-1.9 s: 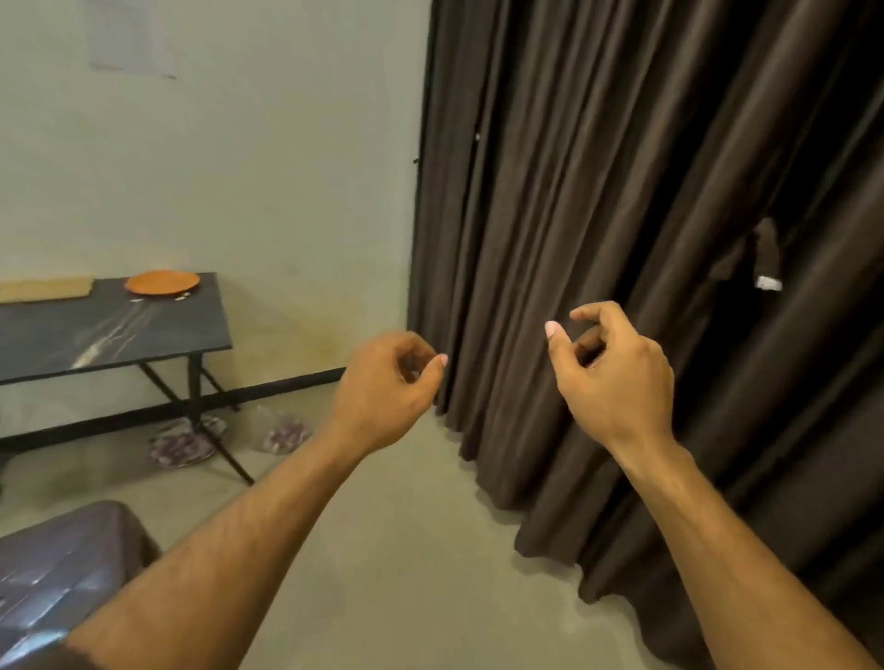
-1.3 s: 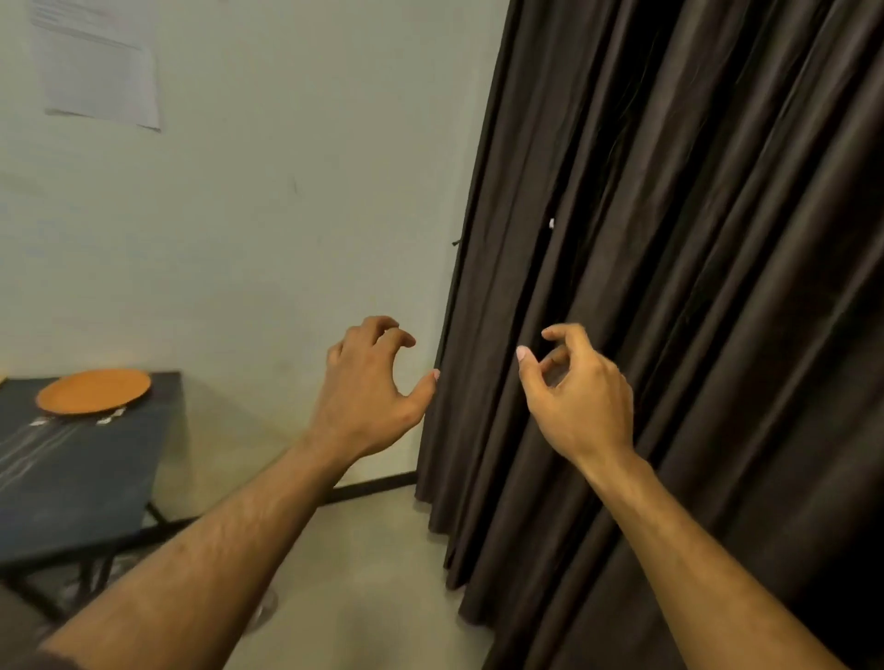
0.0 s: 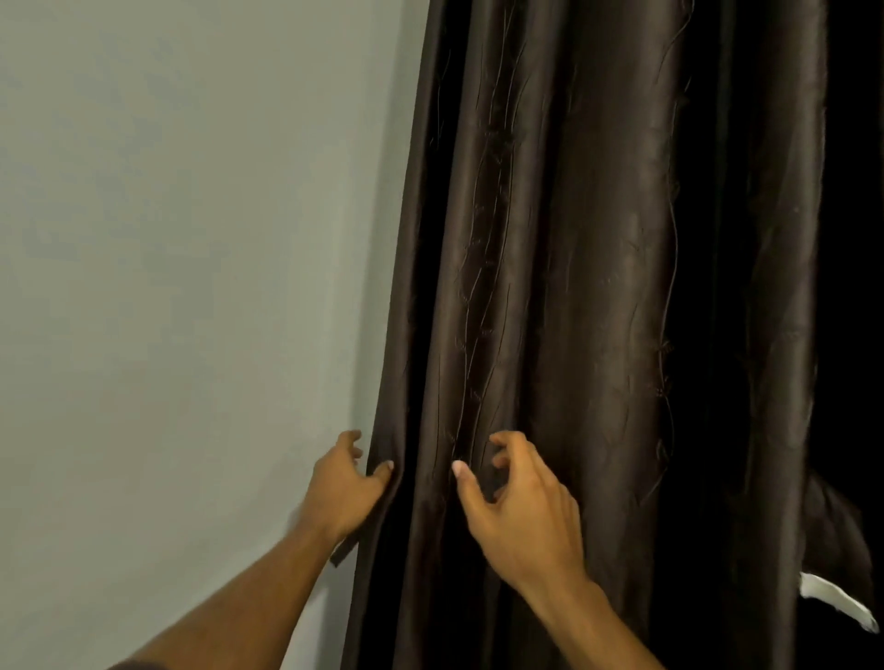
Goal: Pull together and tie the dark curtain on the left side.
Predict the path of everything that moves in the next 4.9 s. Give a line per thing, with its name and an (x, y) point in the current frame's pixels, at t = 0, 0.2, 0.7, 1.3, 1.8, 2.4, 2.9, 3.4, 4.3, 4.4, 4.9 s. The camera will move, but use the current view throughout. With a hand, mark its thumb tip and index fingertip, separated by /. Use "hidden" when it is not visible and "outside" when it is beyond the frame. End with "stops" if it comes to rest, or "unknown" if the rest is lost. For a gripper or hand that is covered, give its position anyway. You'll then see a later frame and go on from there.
dark brown curtain panel: (539, 332) (534, 310) (540, 277) (525, 302) (555, 287) (550, 250) (567, 260) (435, 237) (442, 393) (440, 414) (442, 494)
left hand: (390, 462)/(357, 431) (420, 454)/(401, 423) (444, 442)/(446, 406) (428, 410)/(433, 380) (439, 417)/(444, 390) (447, 376)/(454, 364) (469, 397)/(474, 354) (430, 361)/(414, 281) (422, 490)/(426, 444) (407, 506)/(430, 477) (376, 550)/(398, 550)
right hand: (454, 463)/(488, 431) (403, 431)/(469, 390) (450, 406)/(466, 388) (446, 363)/(464, 352) (561, 394)/(645, 340) (436, 345)/(438, 313) (606, 313)/(678, 216) (428, 266)/(434, 205) (382, 417)/(399, 425) (378, 441)/(423, 424) (445, 543)/(448, 515)

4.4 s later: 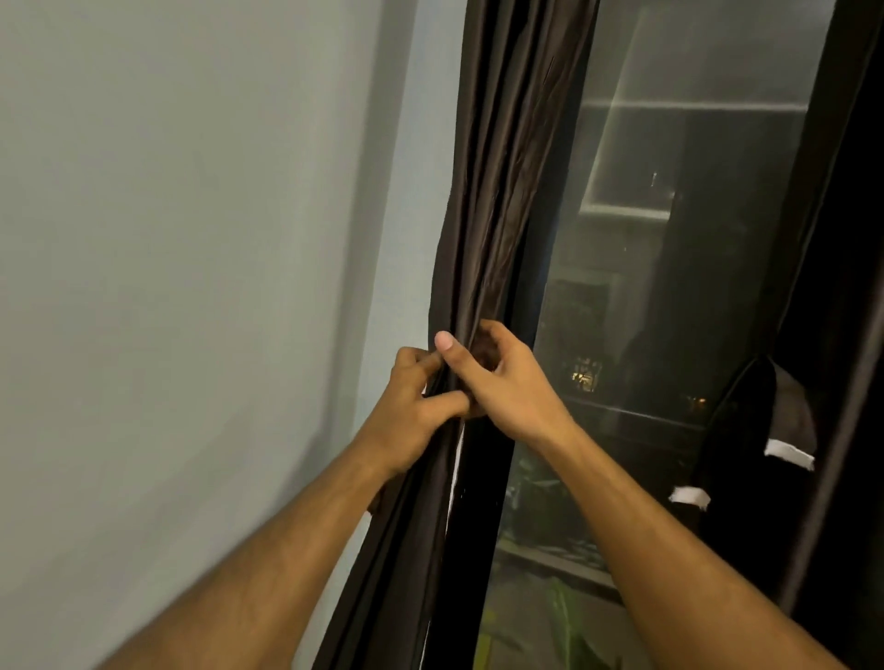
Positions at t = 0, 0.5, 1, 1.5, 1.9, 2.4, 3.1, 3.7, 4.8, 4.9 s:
dark brown curtain panel: (463, 318) (473, 394) (486, 392) (473, 397) (463, 404) (467, 411) (468, 415) (489, 412) (474, 391) (469, 394)
dark fabric tieback strap: hidden hidden (430, 500) (412, 418) (396, 414) (411, 416) (434, 419) (436, 428) (413, 503) (411, 502)
left hand: (471, 399)/(480, 374) (411, 445)/(434, 444) (438, 453)/(452, 450) (431, 459)/(430, 437) (411, 455)/(415, 440) (418, 456)/(431, 443) (461, 465)/(468, 442) (456, 432)/(444, 432) (468, 447)/(471, 427) (463, 445)/(467, 427)
right hand: (439, 335)/(461, 324) (493, 434)/(500, 409) (450, 433)/(456, 430) (438, 433)/(424, 452) (448, 434)/(454, 443) (442, 436)/(443, 429) (456, 443)/(447, 444) (497, 436)/(489, 417) (491, 384)/(463, 412) (483, 396)/(460, 406)

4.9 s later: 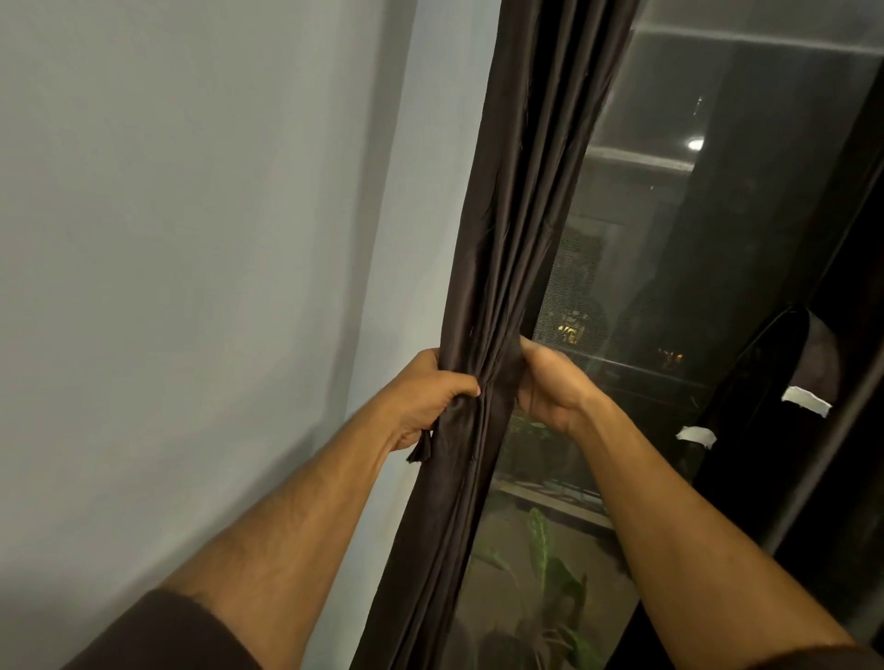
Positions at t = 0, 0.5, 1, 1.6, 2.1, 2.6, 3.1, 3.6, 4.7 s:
dark brown curtain panel: (483, 338) (481, 368) (484, 372) (492, 381) (488, 379) (512, 372) (498, 374) (481, 372) (637, 83)
dark fabric tieback strap: (423, 445) (516, 431) (448, 424) (465, 432) (468, 419) (489, 413) (477, 419) (463, 409) (512, 404)
left hand: (477, 390)/(479, 372) (480, 378)/(459, 366) (438, 399)/(444, 400) (471, 400)/(460, 412) (451, 429)/(463, 428) (474, 401)/(485, 419) (473, 420)/(477, 422) (449, 420)/(443, 408) (659, 477)/(677, 461)
right hand: (497, 341)/(472, 350) (488, 407)/(498, 415) (459, 411)/(459, 414) (465, 415)/(457, 419) (473, 413)/(477, 417) (495, 427)/(486, 424) (480, 397)/(482, 399) (483, 396)/(487, 406) (697, 425)/(708, 423)

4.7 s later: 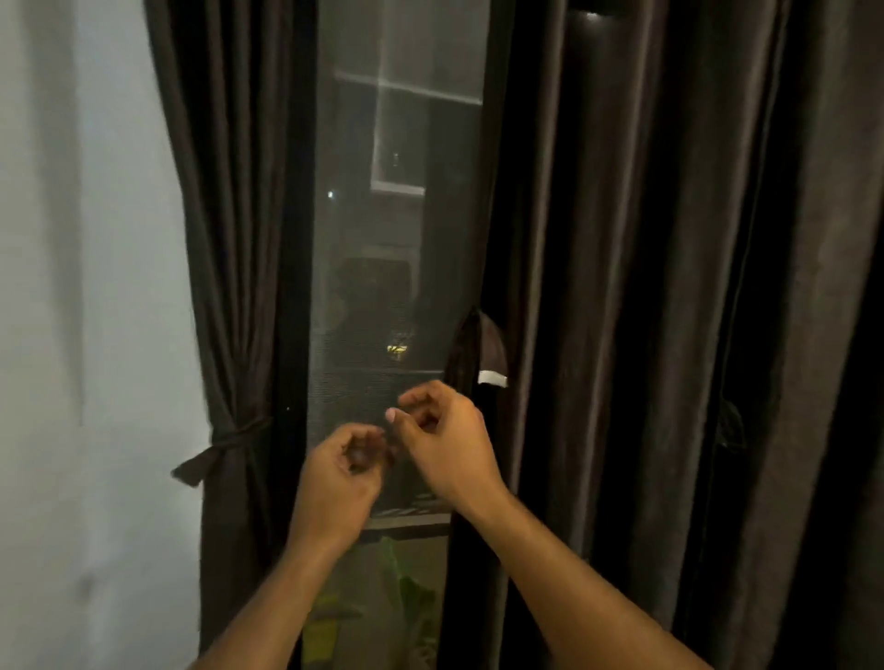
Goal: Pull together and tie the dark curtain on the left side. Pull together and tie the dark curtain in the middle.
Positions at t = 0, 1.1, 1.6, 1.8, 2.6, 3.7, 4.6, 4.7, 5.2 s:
dark brown curtain panel: (608, 332) (651, 140) (615, 151) (600, 135) (464, 163) (487, 267) (501, 312) (501, 313) (514, 319)
dark tieback strap with white tips: (481, 355) hidden hidden hidden hidden hidden (456, 329) (455, 332) (415, 354)
left hand: (385, 461)/(389, 443) (514, 322)/(494, 315) (487, 287)/(459, 239) (499, 260)/(460, 204) (401, 265)/(381, 218) (462, 305)/(473, 304) (452, 348)/(437, 349) (474, 365)/(454, 353) (439, 391)/(460, 390)
right hand: (389, 409)/(399, 404) (475, 317)/(473, 267) (498, 222)/(565, 199) (463, 217)/(506, 152) (418, 203)/(442, 171) (480, 269)/(441, 275) (488, 315)/(484, 303) (493, 315)/(484, 314) (512, 379)/(515, 341)

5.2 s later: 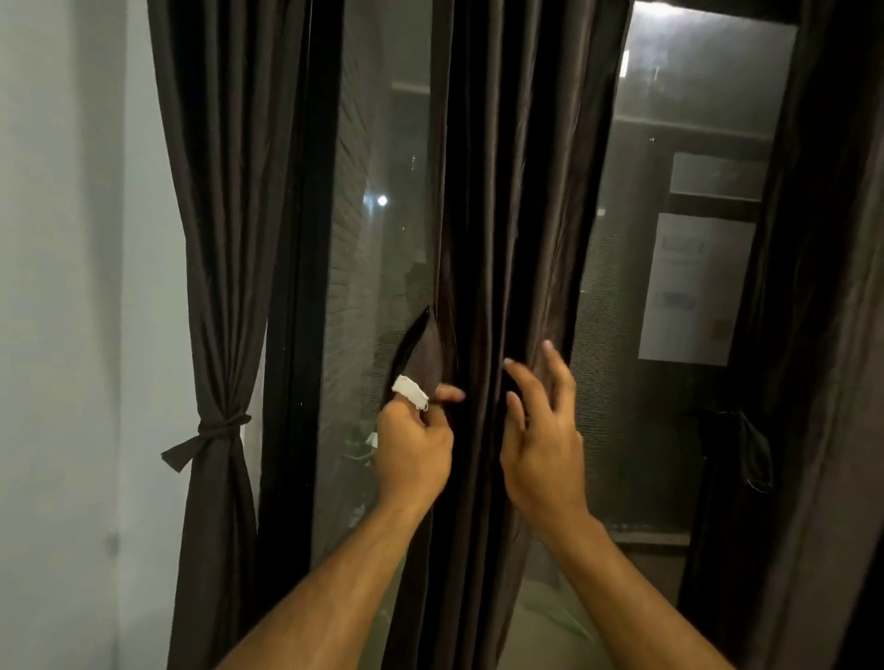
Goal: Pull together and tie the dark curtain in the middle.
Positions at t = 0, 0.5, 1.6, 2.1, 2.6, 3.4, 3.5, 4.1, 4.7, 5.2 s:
dark brown curtain panel: (500, 332) (503, 336) (513, 332) (508, 341) (493, 330) (499, 324) (498, 326) (484, 306) (495, 302) (485, 315)
dark tieback strap with white tips: (414, 362) (416, 365) (432, 366) (434, 360) (431, 360) (481, 360) (480, 362) (450, 306) (413, 366) (417, 382)
left hand: (433, 402)/(454, 403) (456, 392)/(459, 394) (455, 409)/(457, 421) (451, 415)/(457, 409) (441, 413)/(451, 429) (489, 432)/(490, 409) (468, 414)/(479, 404) (499, 315)/(491, 309) (482, 308)/(471, 283) (470, 296)/(461, 315)
right hand: (509, 396)/(515, 355) (479, 396)/(471, 376) (477, 392)/(465, 397) (466, 387)/(451, 406) (523, 398)/(519, 408) (471, 387)/(488, 396) (490, 393)/(496, 399) (466, 390)/(472, 396) (495, 290)/(481, 293) (490, 308)/(487, 316)

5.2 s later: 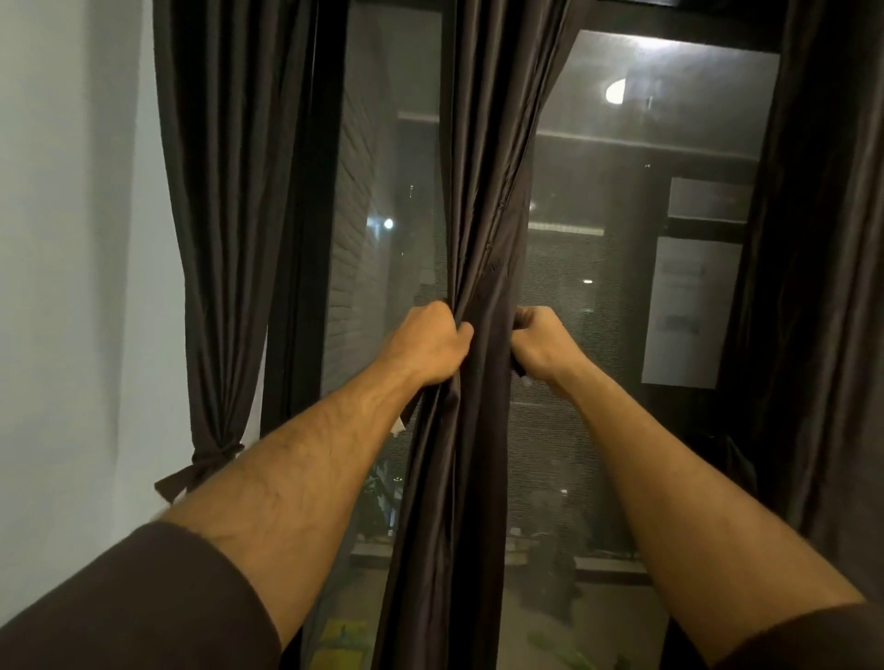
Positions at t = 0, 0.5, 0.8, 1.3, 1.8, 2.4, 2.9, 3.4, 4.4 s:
dark brown curtain panel: (481, 338) (475, 338) (467, 349) (472, 349) (480, 342) (485, 323) (491, 319) (490, 328) (493, 326)
dark tieback strap with white tips: (412, 407) (470, 375) (449, 391) (463, 391) (474, 383) (491, 378) (496, 372) stops
left hand: (465, 319)/(457, 339) (477, 320)/(465, 336) (448, 343)/(461, 353) (456, 332)/(448, 353) (492, 359)/(479, 362) (493, 391)/(488, 385) (508, 391)/(491, 384) (462, 373)/(489, 378) (489, 363)/(481, 370)
right hand: (486, 331)/(484, 339) (479, 345)/(478, 352) (458, 351)/(463, 370) (480, 349)/(499, 388) (494, 372)/(491, 392) (497, 366)/(479, 381) (508, 355)/(487, 370) (512, 389)/(504, 386) (503, 362)/(503, 352)

